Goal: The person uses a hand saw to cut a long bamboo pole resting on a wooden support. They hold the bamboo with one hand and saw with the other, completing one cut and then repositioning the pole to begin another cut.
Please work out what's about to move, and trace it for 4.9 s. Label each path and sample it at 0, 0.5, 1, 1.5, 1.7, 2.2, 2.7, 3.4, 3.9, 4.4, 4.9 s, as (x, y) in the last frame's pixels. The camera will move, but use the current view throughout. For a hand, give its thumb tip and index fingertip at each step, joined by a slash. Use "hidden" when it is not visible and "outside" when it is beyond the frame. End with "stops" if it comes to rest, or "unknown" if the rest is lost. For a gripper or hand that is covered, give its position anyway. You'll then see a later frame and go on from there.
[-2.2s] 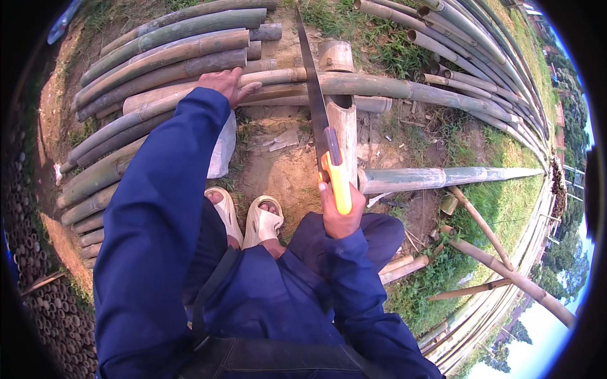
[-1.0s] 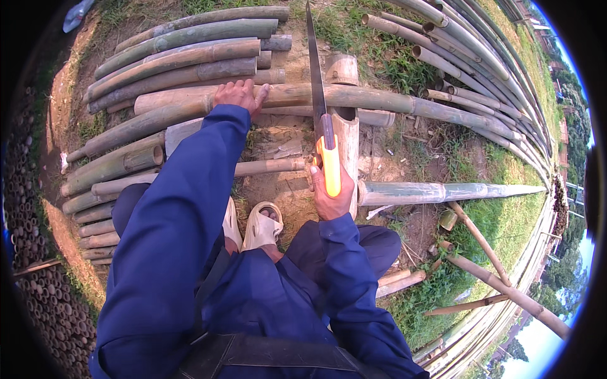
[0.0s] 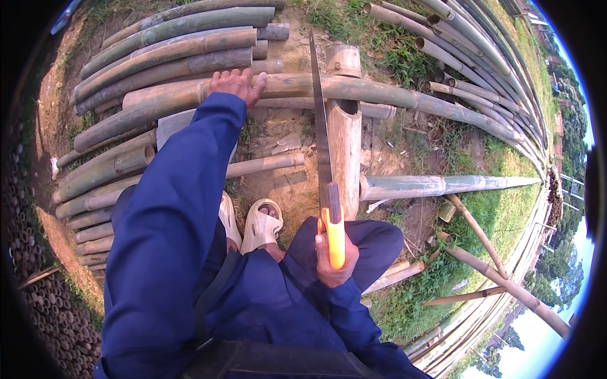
hand saw with orange handle: (324, 161) (323, 177) (324, 180) (323, 181) (327, 107) (324, 129) (324, 115) (323, 111) (323, 105) (322, 89) (325, 94)
long green bamboo pole: (379, 93) (384, 93) (388, 94) (391, 98) (399, 102) stops
right hand: (317, 236)/(325, 220) (316, 249)/(326, 228) (317, 258)/(325, 238) (314, 254)/(322, 240) (316, 174)/(320, 177) (308, 208)/(313, 202) (315, 184)/(318, 186) (311, 177)/(315, 180) (311, 173)/(315, 177) (310, 152)/(314, 154) (310, 155)/(314, 158)

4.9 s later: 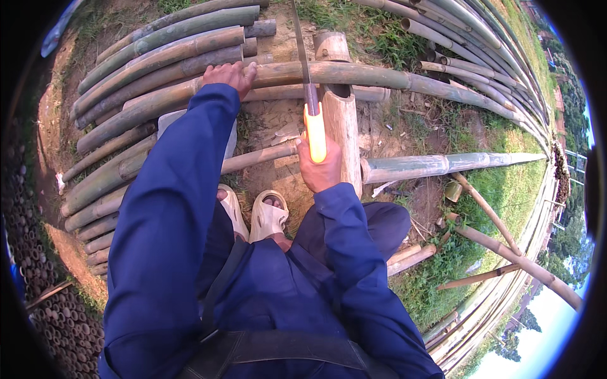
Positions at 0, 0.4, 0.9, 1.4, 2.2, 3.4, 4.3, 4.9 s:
hand saw with orange handle: (306, 80) (308, 123) (311, 146) (314, 155) (302, 83) (306, 131) (304, 69) (302, 71)
right hand: (300, 140)/(304, 142) (311, 193)/(314, 185) (315, 219)/(319, 204) (320, 234)/(324, 224) (298, 149)/(303, 148) (305, 201)/(310, 190) (298, 126)/(304, 127) (296, 126)/(301, 127)

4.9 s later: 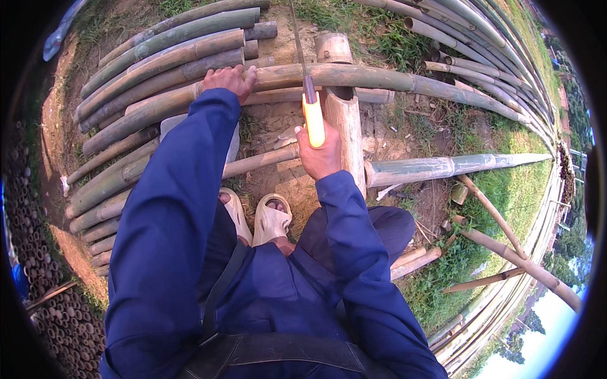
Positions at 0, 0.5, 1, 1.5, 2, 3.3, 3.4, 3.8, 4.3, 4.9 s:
hand saw with orange handle: (305, 74) (307, 88) (310, 127) (311, 158) (312, 160) (306, 113) (304, 92) (305, 120) (306, 129) (303, 124)
long green bamboo pole: (382, 79) (379, 77) (372, 76) (368, 75) (372, 75) (375, 76) (382, 79) (375, 75) (381, 80) (387, 82)
right hand: (300, 130)/(304, 131) (306, 149)/(310, 148) (313, 199)/(317, 188) (312, 229)/(318, 211) (312, 232)/(316, 222) (307, 180)/(310, 174) (303, 152)/(307, 150) (304, 186)/(307, 182) (309, 206)/(311, 196) (300, 198)/(306, 201)

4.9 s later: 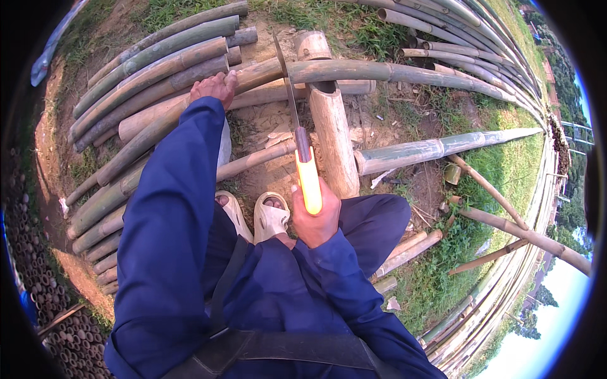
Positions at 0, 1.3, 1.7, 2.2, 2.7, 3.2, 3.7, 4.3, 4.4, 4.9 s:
hand saw with orange handle: (295, 118) (335, 126) (330, 126) (320, 105) (311, 101) (333, 164) (365, 140) (359, 141) (360, 140) (352, 143)
long green bamboo pole: (370, 70) (383, 77) (387, 83) (413, 89) stops
short green bamboo section: (171, 117) (149, 132) (139, 136) (152, 148) (148, 153) (167, 166) (81, 208) (94, 307) (100, 302) (101, 303)
left hand: (235, 75)/(223, 83) (239, 89)/(229, 83) (251, 112)/(233, 90) (250, 121)/(237, 98) (248, 119)/(238, 99) (247, 139)/(244, 118) (198, 128)/(185, 102) (151, 240)/(138, 221) (156, 247)/(144, 227) (154, 235)/(146, 221)
right hand: (298, 189)/(304, 191) (342, 213)/(347, 199) (343, 209)/(345, 196) (343, 171)/(343, 154) (341, 159)/(341, 145) (362, 228)/(363, 212) (390, 227)/(395, 234) (391, 213)/(393, 221) (391, 214)/(392, 222) (387, 218)/(389, 220)

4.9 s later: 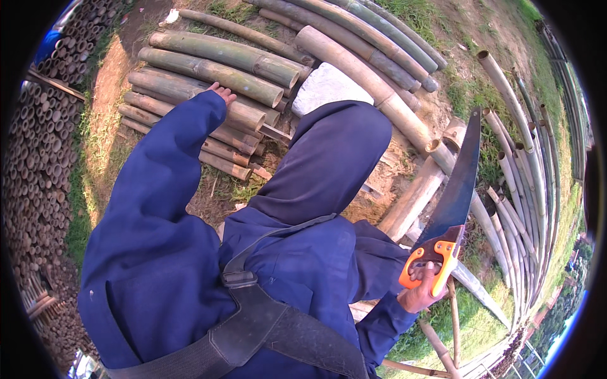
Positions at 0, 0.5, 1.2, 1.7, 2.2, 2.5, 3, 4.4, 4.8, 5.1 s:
hand saw with orange handle: (452, 207) (453, 214) (450, 214) (453, 224) (457, 233) (463, 238) (469, 281) (457, 300) (473, 293) (476, 289)
thin pale split bamboo stick: (275, 134) (275, 134) (279, 135) (262, 123) (320, 91) (368, 65) (437, 149) (415, 221) stops
left hand: (223, 116)/(230, 100) (218, 137)/(233, 108) (269, 136)/(269, 123) (290, 144)/(294, 131) (296, 101)/(297, 83) (329, 71)/(343, 50) (411, 122)/(430, 131) (413, 150)/(432, 128) (412, 150)/(423, 131) (389, 113)/(399, 97)
right hand: (430, 264)/(431, 266) (428, 267)/(429, 270) (426, 269)/(425, 273) (424, 277)/(424, 283) (422, 280)/(424, 285) (427, 283)/(426, 288) (433, 305)/(431, 309) (417, 317)/(414, 321) (428, 312)/(427, 313) (430, 306)/(431, 306)

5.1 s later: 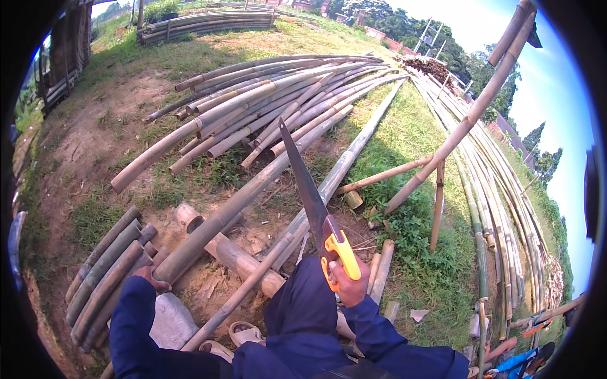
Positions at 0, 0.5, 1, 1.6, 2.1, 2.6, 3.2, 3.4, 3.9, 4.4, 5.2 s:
hand saw with orange handle: (315, 207) (287, 211) (300, 223) (320, 219) (301, 215) (297, 213) (279, 224) (278, 226) (297, 227) (284, 229) (208, 259)
long green bamboo pole: (251, 191) (214, 224) (187, 246) stops
thin pale split bamboo stick: (245, 289) (245, 289) (245, 289) (201, 308) (136, 299) (126, 290) (131, 281) (142, 271) (149, 265) (138, 281) (135, 282)
left hand: (168, 291)/(158, 273) (110, 340)/(95, 322) (173, 294)/(165, 282) (212, 308)/(205, 292) (148, 288)/(145, 267) (140, 285)/(135, 266) (147, 285)/(138, 267) (157, 282)/(143, 262) (190, 259)/(176, 242) (175, 277)/(163, 266) (163, 284)/(148, 270)
right hand: (331, 263)/(332, 261) (311, 266)/(313, 265) (324, 265)/(329, 268) (346, 262)/(349, 262) (335, 256)/(336, 258) (334, 257)/(334, 257) (315, 264)/(319, 263) (312, 267)/(317, 267) (330, 271)/(333, 270) (322, 274)/(324, 274) (241, 293)/(238, 284)

